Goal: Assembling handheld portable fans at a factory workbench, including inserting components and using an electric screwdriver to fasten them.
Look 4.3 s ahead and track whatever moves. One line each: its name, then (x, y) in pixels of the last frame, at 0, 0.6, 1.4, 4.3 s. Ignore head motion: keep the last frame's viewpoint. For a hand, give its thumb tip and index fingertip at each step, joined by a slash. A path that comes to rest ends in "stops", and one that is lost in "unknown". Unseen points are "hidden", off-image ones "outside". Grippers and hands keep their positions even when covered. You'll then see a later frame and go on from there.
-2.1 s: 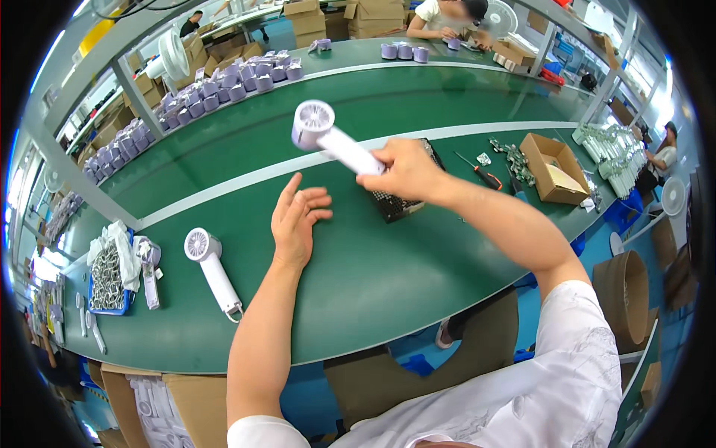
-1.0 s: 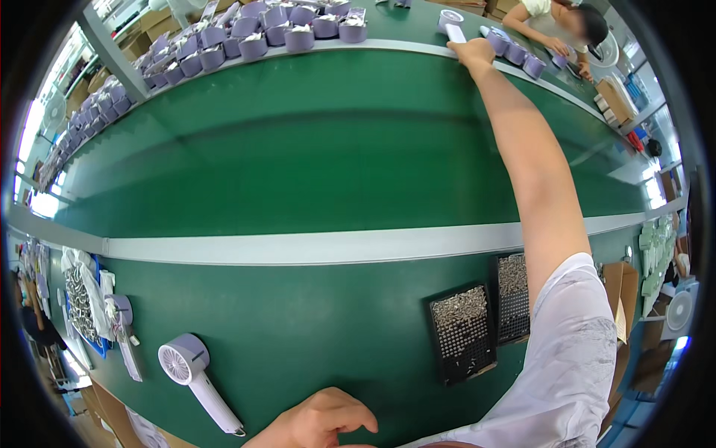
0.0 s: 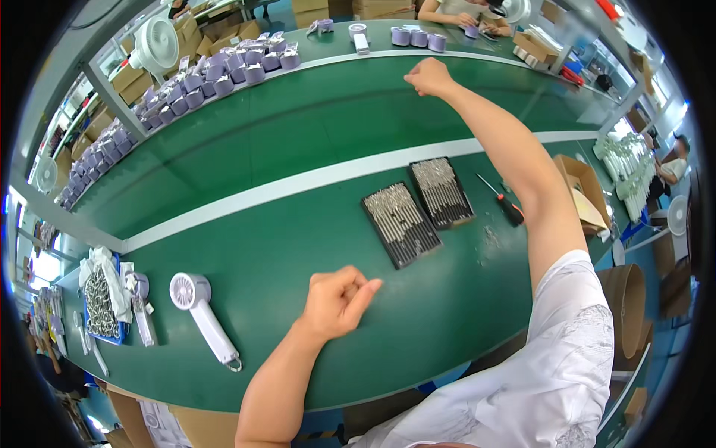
left hand: (377, 286)/(363, 295) (323, 289)/(306, 294) (331, 292)/(310, 295) outside
right hand: (404, 76)/(411, 83) (362, 51)/(376, 46) (365, 52)/(371, 54) unknown

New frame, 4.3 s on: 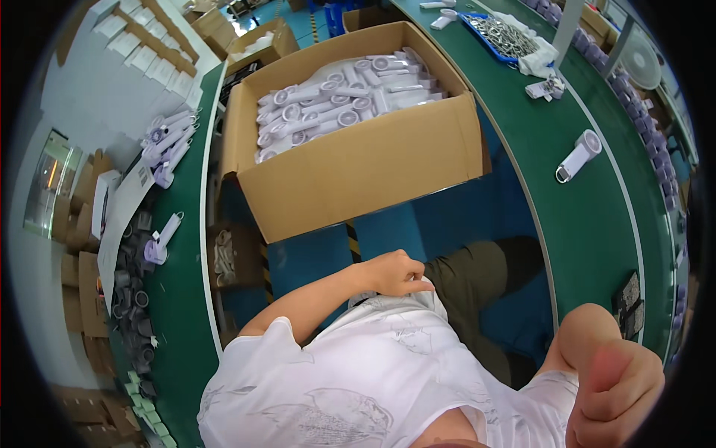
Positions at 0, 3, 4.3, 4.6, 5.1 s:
lavender handheld fan with exposed wires: (163, 240) (681, 247) (670, 280) (666, 274) (660, 266)
metal carabiner clip: (179, 215) (654, 280) hidden hidden hidden
left hand: (430, 290)/(409, 284) (625, 216)/(624, 215) (637, 250)/(629, 245) (631, 242)/(625, 238) (625, 245)/(622, 239)
right hand: outside (642, 259)/(639, 245) (638, 267)/(636, 257) (632, 260)/(629, 254) (629, 260)/(624, 254)

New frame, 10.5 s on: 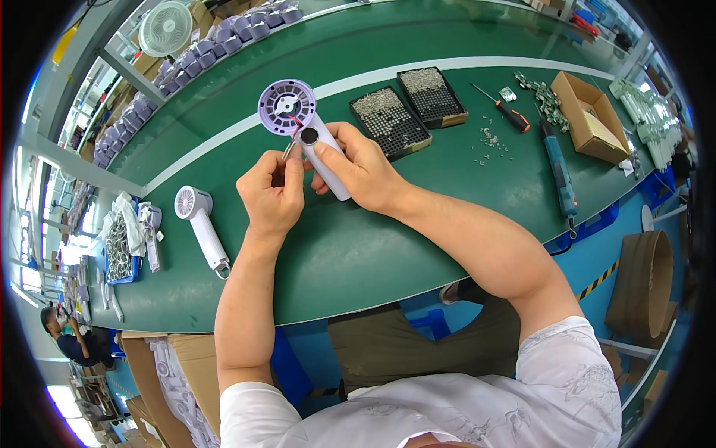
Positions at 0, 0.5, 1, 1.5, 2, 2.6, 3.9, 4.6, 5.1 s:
lavender handheld fan with exposed wires: (307, 136) (310, 122) (269, 140) (236, 152) (237, 158) (231, 160) (300, 140) (306, 137) (308, 135)
metal carabiner clip: hidden hidden hidden (297, 171) (292, 182) (289, 209) hidden hidden hidden
left hand: (295, 152)/(295, 166) (305, 143)/(318, 154) (292, 140)/(309, 143) (223, 146)/(259, 140) (221, 150)/(255, 136) (197, 160)/(252, 150) (323, 157)/(294, 142) (331, 156)/(297, 139) (332, 153)/(299, 140)
right hand: (321, 144)/(312, 141) (320, 147)/(322, 123) (311, 176)/(301, 130) (304, 180)/(302, 160) (301, 192)/(305, 175) (296, 216)/(305, 190) (320, 202)/(311, 196) (325, 207)/(322, 213) (328, 208)/(324, 215)

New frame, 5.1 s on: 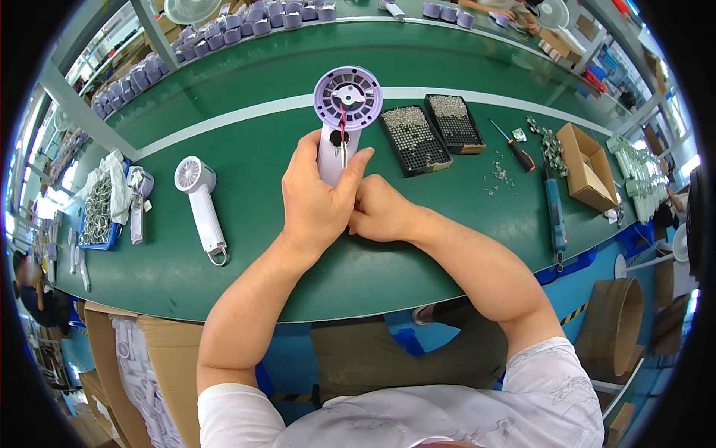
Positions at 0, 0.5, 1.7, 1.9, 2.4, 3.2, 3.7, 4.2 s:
lavender handheld fan with exposed wires: (341, 132) (344, 134) (305, 127) (289, 133) (284, 143) (294, 147) (302, 141) (312, 132)
left hand: (366, 156)/(332, 135) (367, 158)/(335, 137) (318, 137)/(321, 136) (281, 129)/(310, 125) (268, 124)/(306, 136) (275, 131)/(312, 143) (283, 126)/(322, 139) (295, 119)/(334, 130)
right hand: (342, 209)/(336, 216) (341, 210)/(336, 216) (334, 204)/(332, 206) (326, 198)/(339, 193) (333, 197)/(350, 196) (329, 196)/(349, 198) (342, 185)/(354, 190) (355, 172)/(357, 171)

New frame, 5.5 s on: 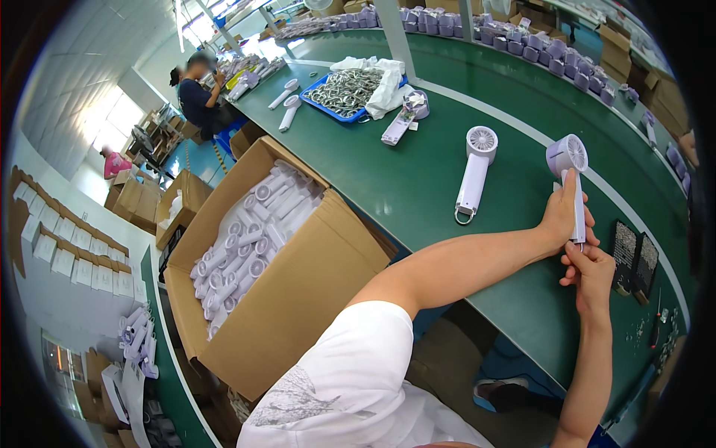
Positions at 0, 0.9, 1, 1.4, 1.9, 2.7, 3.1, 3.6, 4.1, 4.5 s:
lavender handheld fan with exposed wires: (573, 185) (561, 181) (563, 181) (564, 183) (564, 181) (561, 182) (593, 223) (600, 250) stops
metal carabiner clip: (580, 248) (562, 232) (562, 234) hidden hidden (578, 262) hidden hidden hidden hidden
left hand: (566, 168)/(582, 198) (549, 157)/(571, 190) (552, 158)/(573, 192) (556, 159)/(572, 193) (560, 158)/(573, 187) (553, 159)/(572, 187) (592, 197)/(599, 240) (604, 227)/(600, 270) stops
right hand: (571, 242)/(568, 250) (559, 242)/(568, 250) (557, 242)/(566, 255) (559, 240)/(565, 256) (564, 236)/(567, 251) (569, 266)/(584, 276) (634, 238)/(636, 240) (626, 233)/(632, 222) stops

